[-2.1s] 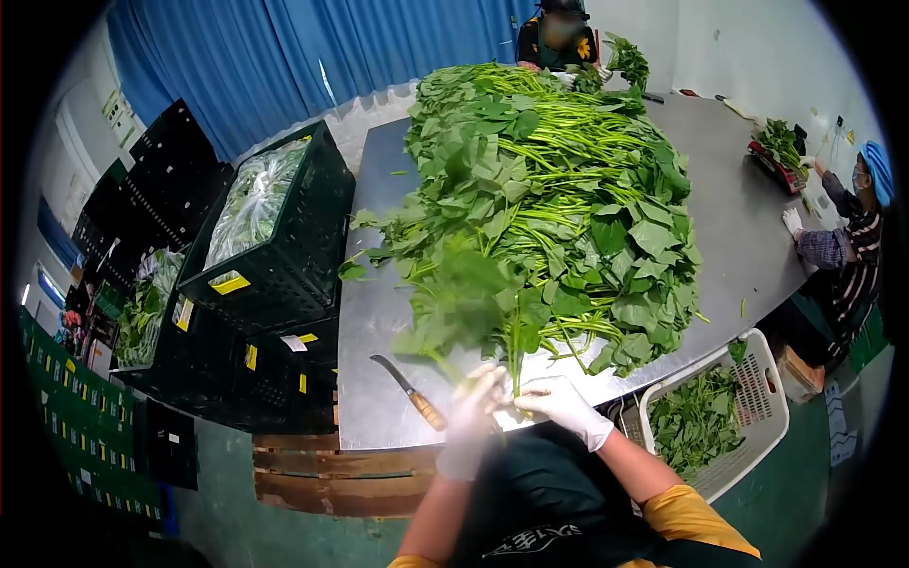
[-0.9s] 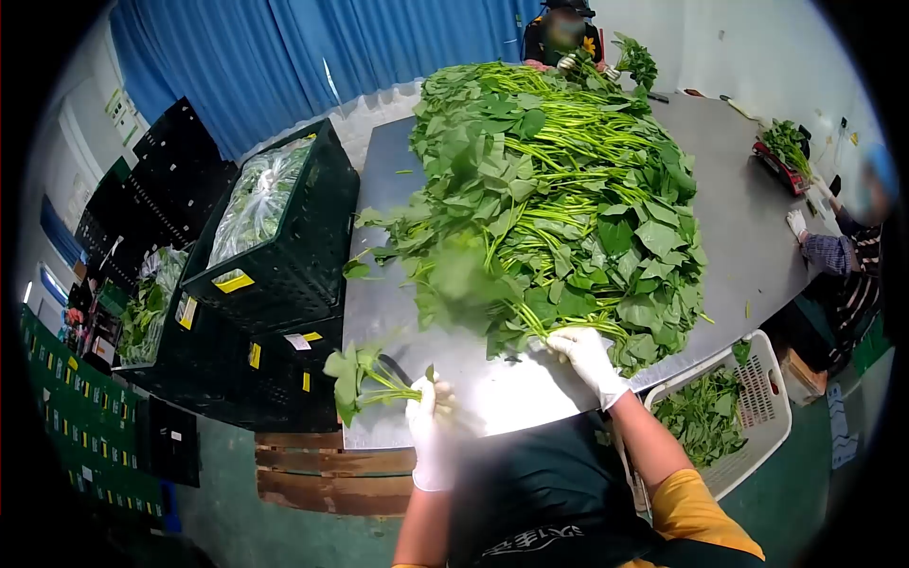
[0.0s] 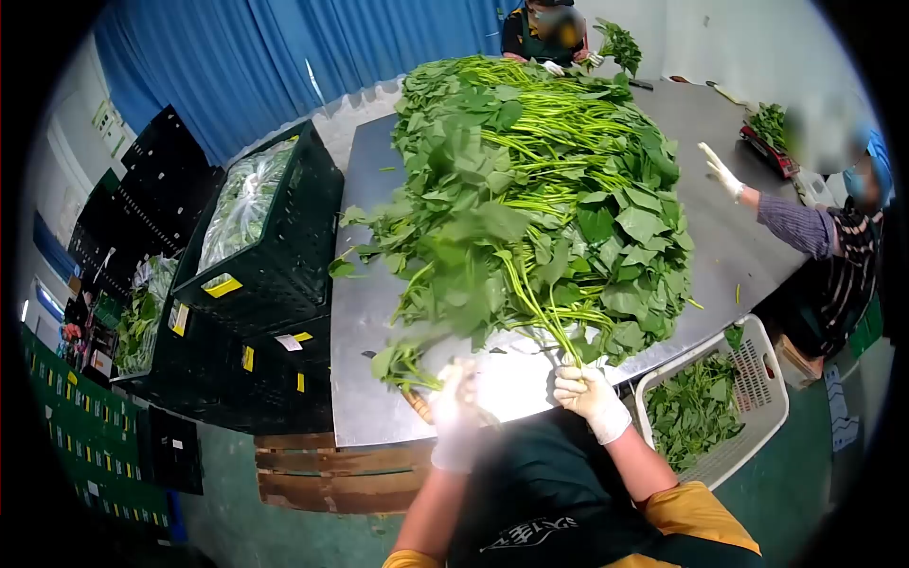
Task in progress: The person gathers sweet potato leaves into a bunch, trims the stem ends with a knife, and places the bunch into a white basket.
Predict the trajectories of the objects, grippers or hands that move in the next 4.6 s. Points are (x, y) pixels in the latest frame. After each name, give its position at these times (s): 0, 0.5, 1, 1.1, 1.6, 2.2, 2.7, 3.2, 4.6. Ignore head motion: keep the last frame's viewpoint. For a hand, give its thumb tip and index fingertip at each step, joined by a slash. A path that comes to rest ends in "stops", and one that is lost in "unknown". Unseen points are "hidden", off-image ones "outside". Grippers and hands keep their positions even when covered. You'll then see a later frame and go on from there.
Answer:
bunch of sweet potato leaves: (412, 369) (465, 315) (444, 316) (430, 332) (428, 328) (367, 341) (393, 357) (397, 361) (439, 344)
leafy sweet potato sprig: (518, 284) (494, 309) hidden hidden hidden hidden hidden hidden hidden
left hand: (463, 370)/(464, 363) (509, 362)/(508, 353) (509, 364)/(503, 363) (519, 369)/(514, 366) (498, 378)/(497, 367) (435, 371)/(430, 358) (445, 375)/(440, 367) (438, 377)/(440, 371) (496, 372)/(498, 370)
right hand: (575, 365)/(577, 368) (556, 392)/(548, 407) (595, 380)/(584, 376) (623, 378)/(616, 379) (600, 369)/(587, 367) (692, 339)/(670, 316) (587, 306)/(582, 301) (561, 325)/(549, 307) (555, 382)/(555, 378)

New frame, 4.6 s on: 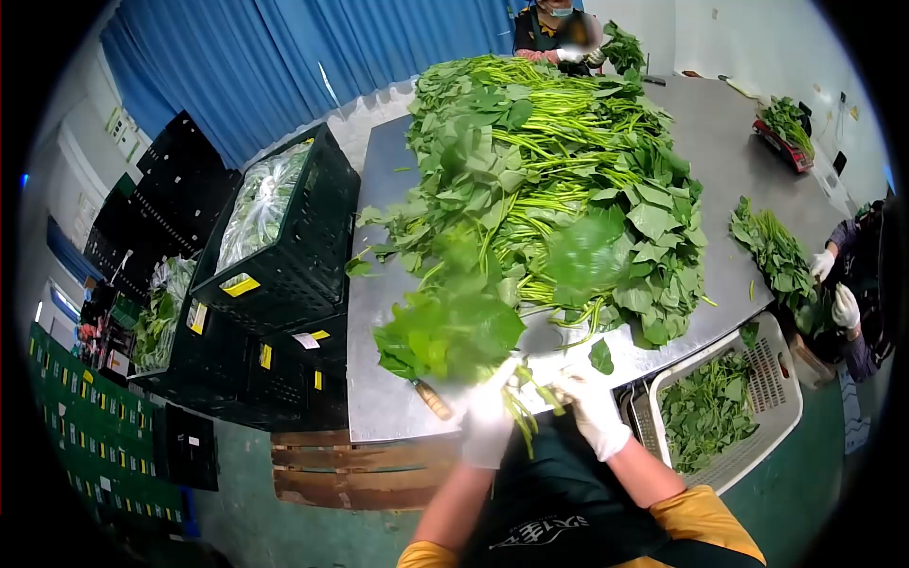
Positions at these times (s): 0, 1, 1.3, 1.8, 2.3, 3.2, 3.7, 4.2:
bunch of sweet potato leaves: (452, 341) (441, 331) (531, 344) (412, 369) (396, 357) (469, 338) (472, 334) (451, 325)
left hand: (507, 368)/(510, 366) (485, 378)/(485, 374) (557, 407)/(554, 409) (457, 386)/(462, 385) (455, 382)/(464, 384) (520, 373)/(518, 371) (519, 375)/(519, 373) (491, 349)/(488, 345)
right hand: (566, 378)/(565, 375) (716, 415)/(729, 401) (563, 438)/(553, 443) (625, 360)/(615, 354) (487, 271)/(500, 270) (540, 398)/(555, 401) (534, 386)/(528, 380) (682, 369)/(676, 361)

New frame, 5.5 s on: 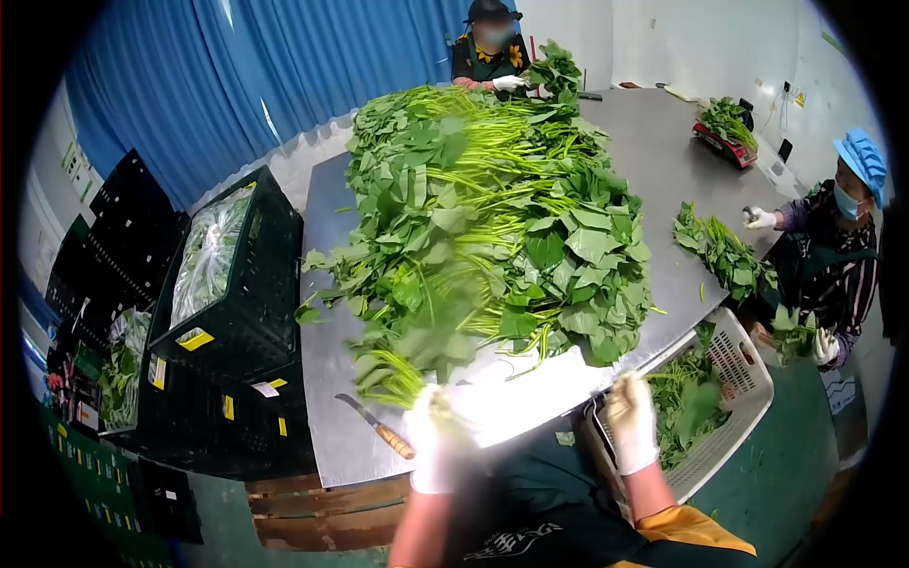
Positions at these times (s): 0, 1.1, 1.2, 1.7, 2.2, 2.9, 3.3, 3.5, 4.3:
bunch of sweet potato leaves: (405, 366) (340, 395) (347, 391) (360, 393) (375, 388) (375, 387) (353, 404) (364, 406) (351, 397)
large clump of sweet potato leaves: hidden (542, 210) (542, 210) (553, 203) (553, 194) (633, 99) (449, 263) (405, 287) (478, 272)
left hand: (427, 390)/(436, 391) (397, 420)/(396, 410) (404, 419)/(403, 407) (409, 409)/(413, 404) (428, 409)/(428, 404) (431, 414)/(431, 404) (413, 423)/(412, 412) (415, 422)/(415, 413) (423, 409)/(424, 395)
right hand: (634, 376)/(627, 370) (517, 281)/(498, 228) (557, 250)/(540, 201) (588, 230)/(580, 166) (597, 202)/(585, 165) (678, 71)/(629, 31) (462, 180)/(412, 196) (472, 219)/(432, 213) (601, 367)/(597, 371)

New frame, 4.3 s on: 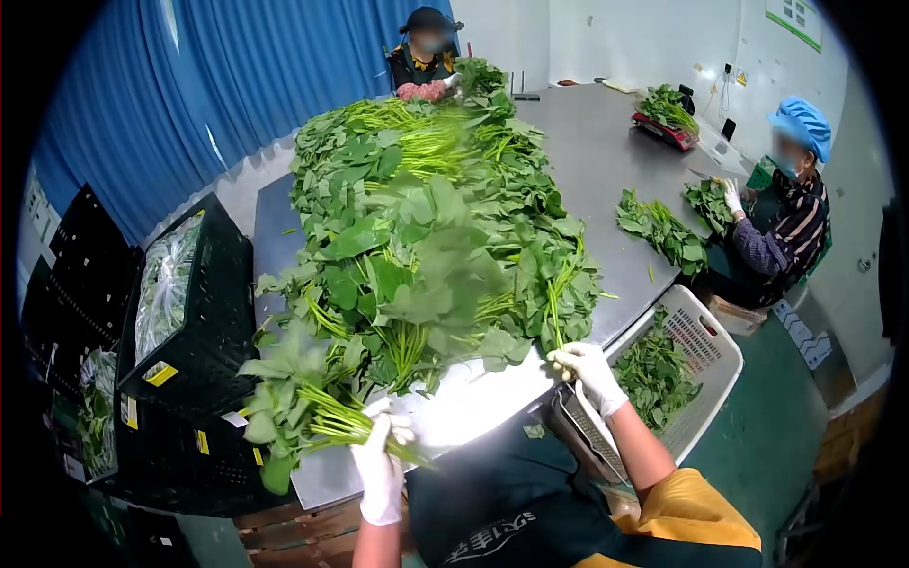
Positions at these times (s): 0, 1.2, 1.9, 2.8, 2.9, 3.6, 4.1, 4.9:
bunch of sweet potato leaves: (313, 412) (365, 399) (362, 390) (365, 390) (362, 393) (357, 398) (363, 403) (308, 426)
leafy sweet potato sprig: (557, 305) (422, 349) hidden hidden hidden hidden hidden hidden
left hand: (384, 416)/(383, 403) (458, 419)/(463, 421) (450, 405)/(453, 401) (451, 405)/(446, 391) (445, 405)/(436, 391) (438, 411)/(437, 411) (441, 412)/(443, 412) (355, 434)/(355, 430)
right hand: (556, 356)/(552, 360) (485, 433)/(480, 426) (608, 362)/(591, 365) (490, 433)/(497, 434) (489, 434)/(496, 434) (481, 437)/(487, 423) (513, 403)/(505, 399) (416, 417)/(422, 409)

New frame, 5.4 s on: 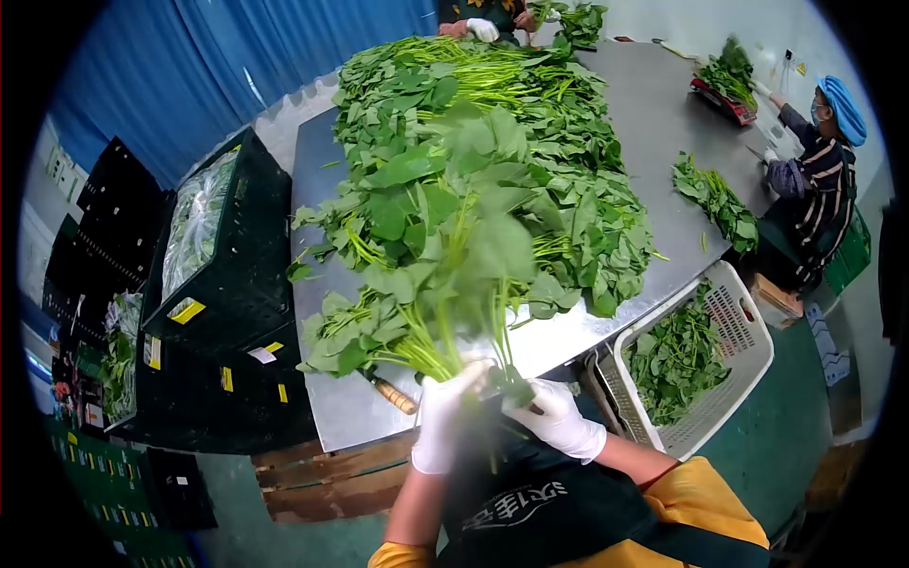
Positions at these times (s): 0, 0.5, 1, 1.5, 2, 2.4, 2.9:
bunch of sweet potato leaves: (405, 334) (385, 344) (345, 361) (333, 350) (323, 354) (314, 367) (379, 330)
handful of sweet potato stems: hidden (463, 242) (463, 242) (463, 242) (461, 238) (485, 225) (448, 254)
left hand: (477, 366)/(477, 358) (461, 368)/(457, 365) (405, 368)/(404, 361) (405, 353)/(399, 345) (392, 356)/(386, 350) (374, 373)/(368, 366) (449, 346)/(436, 337)
right hand: (510, 404)/(514, 402) (526, 381)/(521, 380) (469, 331)/(466, 314) (450, 311)/(449, 314) (434, 306)/(448, 318) (467, 318)/(465, 312) (471, 353)/(464, 336)

